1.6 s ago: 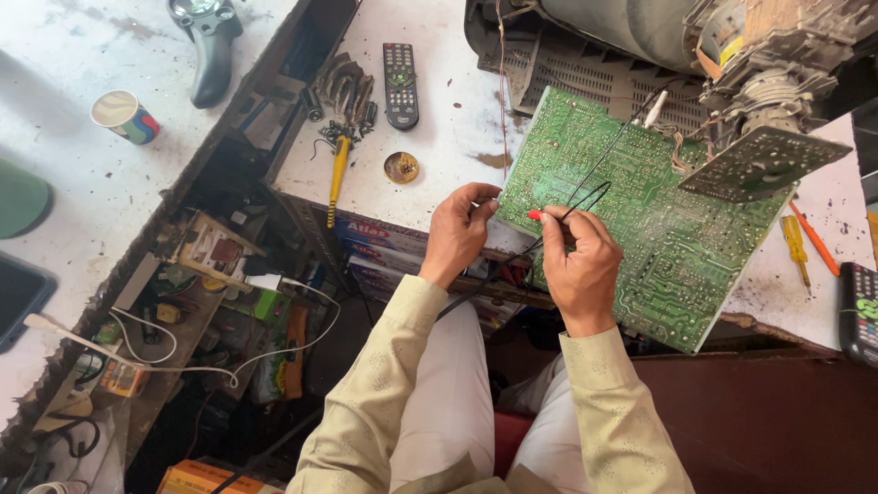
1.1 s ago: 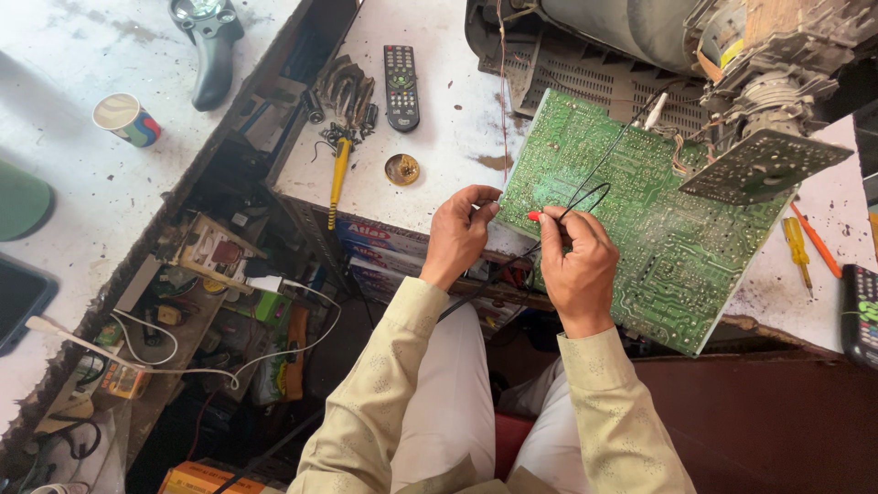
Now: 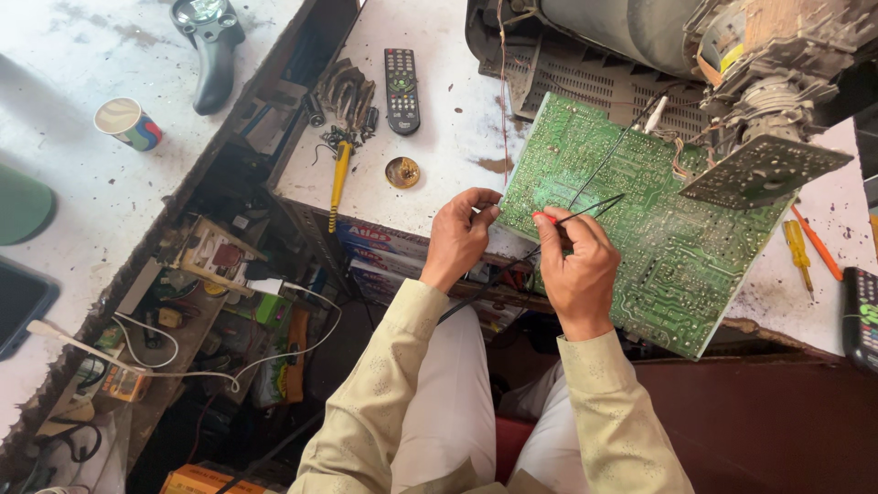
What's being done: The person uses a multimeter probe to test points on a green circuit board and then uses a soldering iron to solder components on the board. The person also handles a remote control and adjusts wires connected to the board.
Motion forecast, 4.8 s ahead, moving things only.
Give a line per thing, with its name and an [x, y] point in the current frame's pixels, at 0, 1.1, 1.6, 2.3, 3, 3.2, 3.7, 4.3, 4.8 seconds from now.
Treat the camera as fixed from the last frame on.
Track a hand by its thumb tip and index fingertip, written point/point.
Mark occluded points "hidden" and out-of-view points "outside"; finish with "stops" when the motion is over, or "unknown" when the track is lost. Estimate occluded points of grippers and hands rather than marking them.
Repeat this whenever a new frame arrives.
red probe plug on black wire: [547, 218] [541, 219] [544, 215] [541, 217] [548, 211] [586, 183] [572, 177] stops
right hand: [541, 217]/[548, 210] [533, 216]/[541, 213] [535, 215]/[541, 212] [533, 217]/[540, 213] [551, 212]/[554, 203] [592, 186]/[587, 177] [577, 176]/[574, 174] stops

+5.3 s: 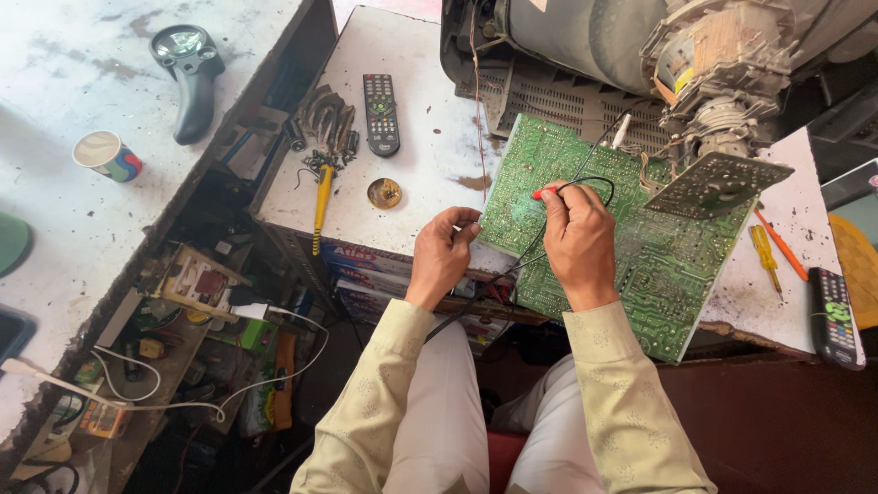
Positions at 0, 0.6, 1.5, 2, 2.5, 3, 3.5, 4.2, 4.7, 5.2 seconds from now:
red probe plug on black wire: [543, 193] [543, 193] [543, 193] [544, 192] [544, 192] [603, 175] [585, 192] [631, 176] stops
right hand: [547, 190]/[548, 191] [548, 189]/[549, 189] [548, 189]/[548, 190] [549, 188]/[548, 189] [548, 187]/[549, 189] [600, 182]/[609, 169] [593, 197]/[589, 186] [632, 184]/[631, 177] stops

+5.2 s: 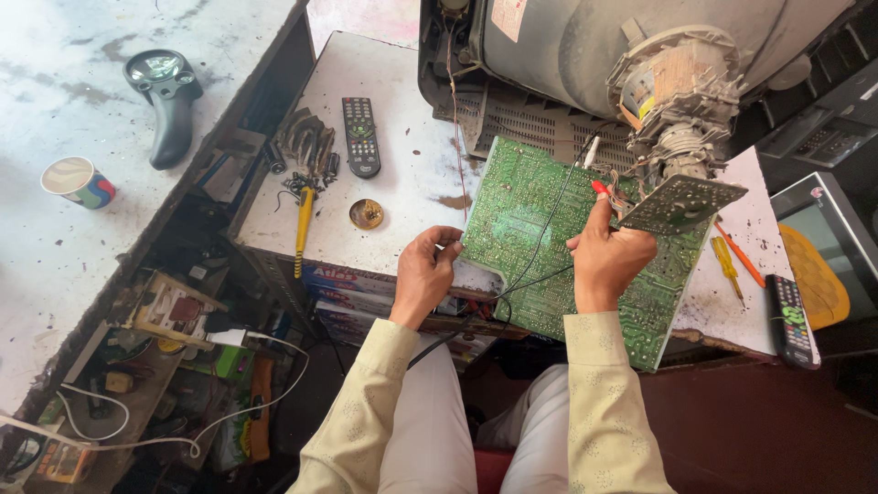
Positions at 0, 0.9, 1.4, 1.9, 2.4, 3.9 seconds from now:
red probe plug on black wire: [601, 189] [597, 193] [478, 262] [438, 241] stops
black remote with bright green buttons: [792, 320] [792, 320] [792, 320] [792, 320] [788, 311] [530, 459]
left hand: [458, 245]/[458, 237] [458, 244]/[458, 235] [460, 279]/[466, 247] [447, 247]/[448, 235] stops
right hand: [603, 196]/[602, 190] [599, 199]/[595, 194] [477, 264]/[482, 260] [673, 292]/[666, 300] [768, 328]/[789, 341] [543, 453]/[519, 431]

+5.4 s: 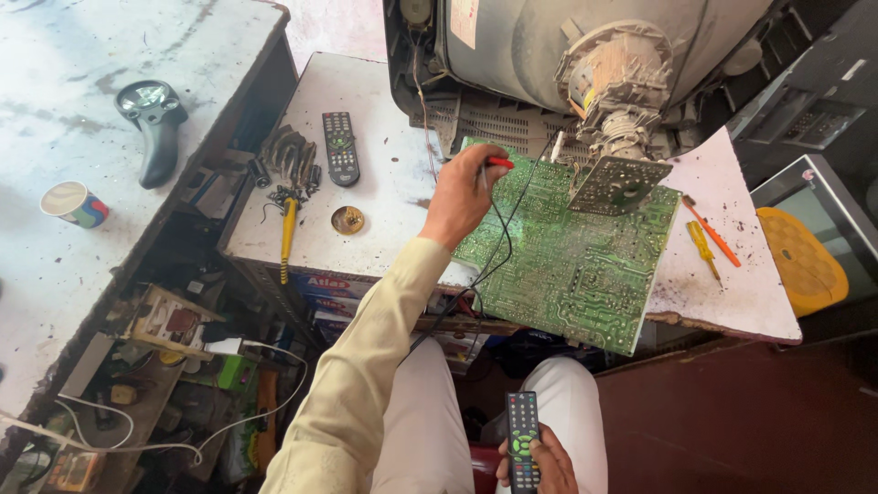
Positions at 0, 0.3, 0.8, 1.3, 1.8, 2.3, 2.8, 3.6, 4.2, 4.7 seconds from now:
red probe plug on black wire: [499, 162] [517, 152] [543, 161] stops
left hand: [503, 167]/[501, 154] [521, 160]/[519, 149] [548, 170]/[545, 160] [546, 173]/[549, 161] [546, 171]/[548, 160] stops

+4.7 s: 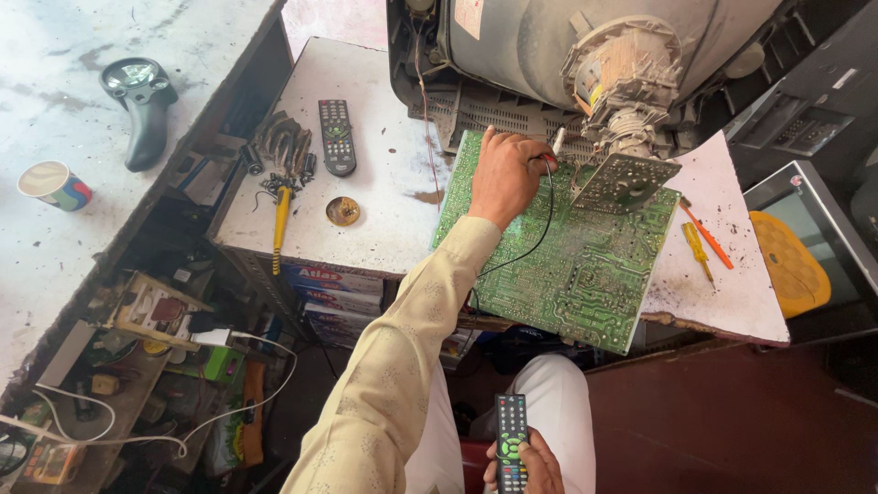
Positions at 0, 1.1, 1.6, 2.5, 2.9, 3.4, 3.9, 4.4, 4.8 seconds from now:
red probe plug on black wire: [550, 161] [550, 158] [551, 158] [550, 162] [549, 159] [548, 160] [550, 159] [548, 159] [483, 179]
black remote with bright green buttons: [512, 449] [512, 447] [513, 447] [512, 446] [512, 446] [513, 447] [513, 446] [523, 446] [754, 360]
left hand: [547, 162]/[550, 159] [548, 161]/[550, 158] [546, 161]/[550, 159] [547, 164]/[550, 160] [545, 164]/[549, 162] [546, 163]/[550, 161] [543, 161]/[550, 162] [542, 162]/[548, 161] [495, 179]/[488, 169]
right hand: [526, 442]/[505, 425] [525, 442]/[505, 424] [526, 442]/[506, 424] [526, 441]/[503, 425] [525, 440]/[506, 423] [526, 440]/[506, 423] [527, 439]/[506, 422] [538, 439]/[517, 421] [718, 353]/[761, 356]

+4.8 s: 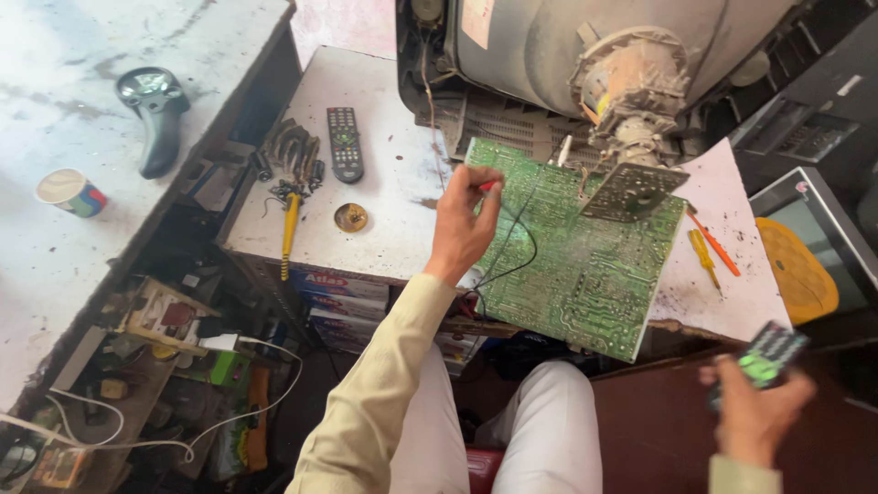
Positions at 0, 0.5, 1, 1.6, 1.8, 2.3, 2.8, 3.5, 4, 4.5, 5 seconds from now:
red probe plug on black wire: [488, 185] [537, 141] [547, 137] [557, 134] [550, 132] hidden hidden hidden [558, 139] [560, 148] [560, 148]
black remote with bright green buttons: [757, 366] [754, 312] [753, 312] [756, 309] [756, 308] [756, 302] stops
left hand: [501, 185]/[494, 175] [538, 149]/[538, 141] [532, 142]/[535, 130] [552, 140]/[544, 142] [550, 136]/[538, 138] [551, 151]/[539, 148] [551, 146]/[542, 148] [539, 149]/[533, 152] [555, 147]/[550, 146] [444, 196]/[441, 182] [313, 242]/[290, 234]
right hand: [722, 360]/[765, 363] [732, 312]/[776, 311] [731, 315]/[772, 320] [732, 310]/[773, 315] [732, 309]/[770, 313] [734, 302]/[757, 308] [587, 398]/[580, 394] [531, 341]/[510, 342] [541, 336]/[520, 333] [523, 354]/[509, 352] [495, 386]/[486, 383]

